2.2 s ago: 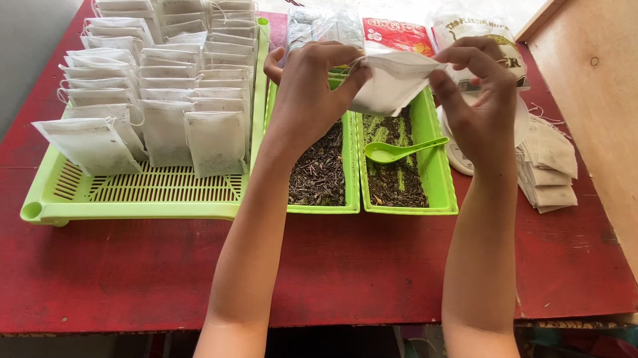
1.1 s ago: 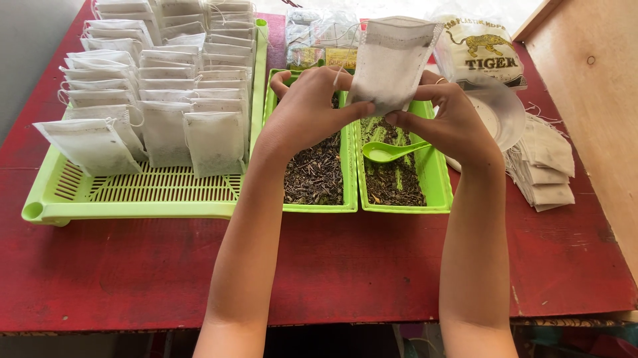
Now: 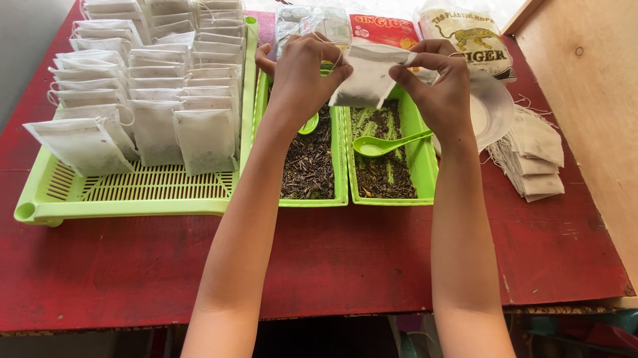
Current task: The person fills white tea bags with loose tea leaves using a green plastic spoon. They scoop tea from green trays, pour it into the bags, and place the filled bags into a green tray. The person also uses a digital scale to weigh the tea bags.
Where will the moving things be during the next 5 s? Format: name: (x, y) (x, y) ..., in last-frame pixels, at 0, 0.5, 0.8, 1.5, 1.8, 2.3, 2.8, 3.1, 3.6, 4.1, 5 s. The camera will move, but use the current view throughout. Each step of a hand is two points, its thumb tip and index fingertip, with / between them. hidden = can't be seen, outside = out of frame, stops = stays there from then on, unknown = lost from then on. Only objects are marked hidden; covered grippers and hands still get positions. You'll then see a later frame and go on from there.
white tea bag: (369, 77) (447, 63) (495, 67) (482, 79) (480, 77) (477, 73) (477, 73) (477, 73) (474, 78) (486, 76) (291, 42)
left hand: (352, 70)/(347, 74) (430, 55)/(421, 59) (469, 54)/(467, 62) (462, 66)/(464, 72) (466, 60)/(460, 58) (457, 53)/(449, 55) (452, 54)/(444, 60) (446, 59)/(438, 66) (464, 72)/(451, 68) (470, 64)/(470, 67) (256, 32)/(251, 28)
right hand: (390, 68)/(399, 66) (468, 57)/(482, 55) (521, 65)/(530, 62) (503, 79)/(509, 77) (504, 78)/(509, 74) (518, 78)/(521, 68) (517, 79)/(520, 71) (514, 79)/(515, 71) (505, 76)/(495, 74) (506, 74)/(510, 75) (328, 35)/(329, 31)

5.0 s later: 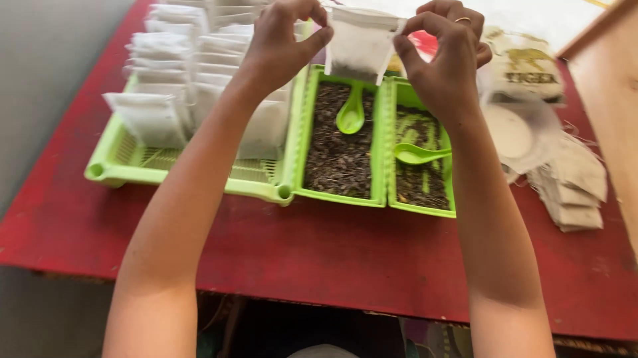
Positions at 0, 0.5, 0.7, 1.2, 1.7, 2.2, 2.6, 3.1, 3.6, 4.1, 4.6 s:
white tea bag: (360, 45) (162, 97) (147, 123) stops
white tea bag: (578, 167) (578, 167) (578, 167) (578, 167) (578, 167) (578, 167) (578, 167) (600, 169) (606, 173) outside (484, 57)
left hand: (329, 31)/(324, 28) (131, 91)/(131, 92) (121, 121)/(121, 120) (85, 107)/(103, 92) (255, 63)/(263, 59) (486, 108)/(489, 112) (559, 169)/(562, 168) (576, 174)/(571, 169) (571, 173)/(568, 164) (602, 139)/(592, 139) (436, 21)/(426, 8)
right hand: (397, 42)/(398, 38) (186, 89)/(190, 86) (167, 116)/(168, 113) (187, 112)/(188, 112) (301, 83)/(299, 82) (525, 96)/(521, 92) (601, 163)/(602, 159) (599, 177)/(603, 186) (630, 185)/(635, 188) outside (528, 63)/(528, 66)

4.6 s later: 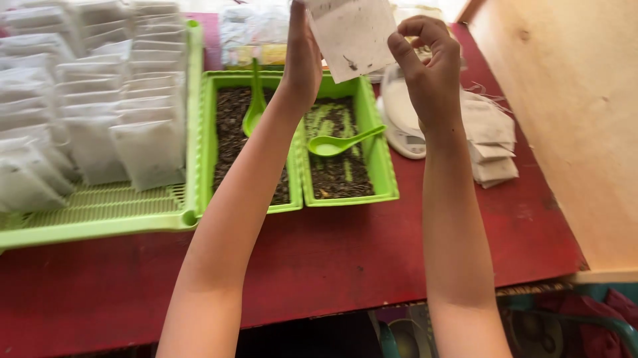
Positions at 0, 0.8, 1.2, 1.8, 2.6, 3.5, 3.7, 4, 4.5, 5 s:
white tea bag: (352, 36) (273, 93) (269, 109) (275, 105) (265, 92) (267, 98) (266, 98) (264, 106) (267, 112) (259, 99)
left hand: (299, 6)/outside (271, 89)/(272, 87) (266, 93)/(263, 94) (268, 90)/(265, 92) (254, 81)/(248, 74) (264, 85)/(261, 84) (257, 81)/(255, 82) (258, 83)/(258, 85) (268, 89)/(265, 95) (295, 123)/(275, 65)
right hand: (392, 36)/(394, 39) (293, 82)/(296, 77) (277, 95)/(274, 89) (273, 91)/(277, 86) (294, 80)/(272, 66) (275, 84)/(281, 77) (280, 84)/(291, 82) (277, 89)/(277, 83) (273, 94)/(284, 91) (282, 81)/(283, 75)

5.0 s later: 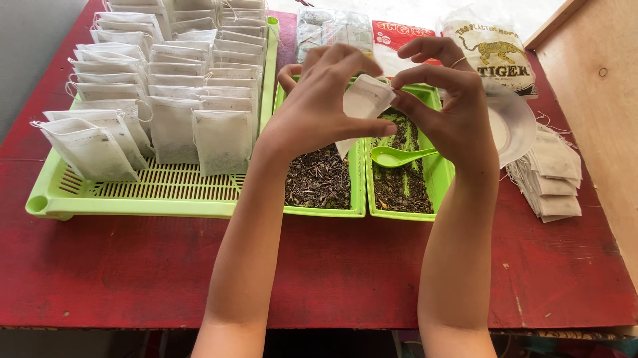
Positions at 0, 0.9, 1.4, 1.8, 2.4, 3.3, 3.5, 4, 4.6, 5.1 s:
white tea bag: (363, 107) (361, 118) (349, 110) (356, 119) (357, 119) (357, 121) stops
green plastic spoon: (405, 156) (405, 156) (405, 156) (407, 156) (414, 122) (402, 143) (419, 113) (423, 135) (421, 182) (422, 173)
left hand: (395, 136)/(381, 76) (376, 153)/(370, 104) (328, 132)/(337, 107) (329, 130)/(337, 127) (333, 129)/(340, 123) (333, 128)/(339, 127) (332, 129)/(338, 129) stops
right hand: (388, 93)/(393, 88) (388, 100)/(388, 91) (413, 144)/(411, 125) (429, 153)/(429, 150) (423, 109)/(430, 104) (407, 131)/(407, 126) (425, 108)/(430, 101) (427, 125)/(430, 119) (410, 152)/(412, 158) (405, 142)/(409, 144)

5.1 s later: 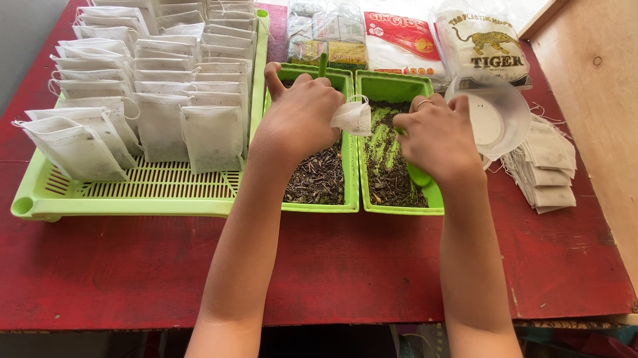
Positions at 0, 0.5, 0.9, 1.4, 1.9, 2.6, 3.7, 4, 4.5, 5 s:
white tea bag: (351, 118) (350, 119) (350, 120) (353, 124) (352, 134) (359, 127) (341, 108) (343, 110) (359, 110) (381, 93)
green plastic spoon: (415, 167) (406, 149) (393, 154) (403, 151) (427, 128) (419, 92) (396, 136) (404, 150) (401, 157) (401, 157)
left hand: (323, 125)/(330, 128) (320, 125)/(328, 128) (330, 127)/(331, 126) (321, 129)/(333, 132) (321, 133)/(325, 140) (361, 150)/(341, 142) (348, 120)/(324, 114) (347, 123)/(323, 113) (367, 121)/(345, 117) (359, 96)/(357, 95)
right hand: (399, 136)/(403, 138) (398, 120)/(406, 118) (388, 130)/(396, 124) (405, 124)/(421, 133) (448, 94)/(448, 103) (460, 68)/(456, 77) (406, 108)/(421, 105) (417, 137)/(430, 138) (391, 129)/(389, 114) (408, 84)/(410, 85)

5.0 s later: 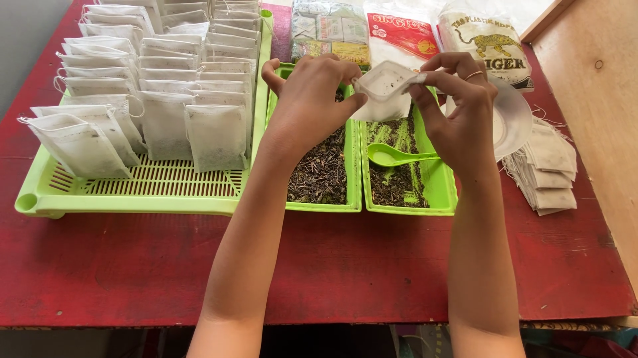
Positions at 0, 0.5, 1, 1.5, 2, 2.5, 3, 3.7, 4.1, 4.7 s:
white tea bag: (384, 92) (397, 86) (393, 72) (392, 65) (400, 66) (401, 88) (396, 106) (391, 116) (390, 124) (387, 118)
left hand: (362, 96)/(360, 95) (368, 104)/(360, 89) (383, 116)/(359, 111) (374, 113)/(361, 119) (369, 111)/(363, 115) (380, 118)/(368, 113) (382, 109)/(377, 109) (391, 108)/(390, 97) (393, 100)/(391, 102) (382, 95)/(383, 91)
right hand: (411, 85)/(413, 85) (422, 77)/(424, 74) (416, 99)/(415, 93) (390, 111)/(394, 101) (393, 113)/(399, 108) (396, 112)/(397, 103) (415, 95)/(417, 79) (403, 97)/(407, 96) (402, 101)/(401, 95) (438, 78)/(404, 79)

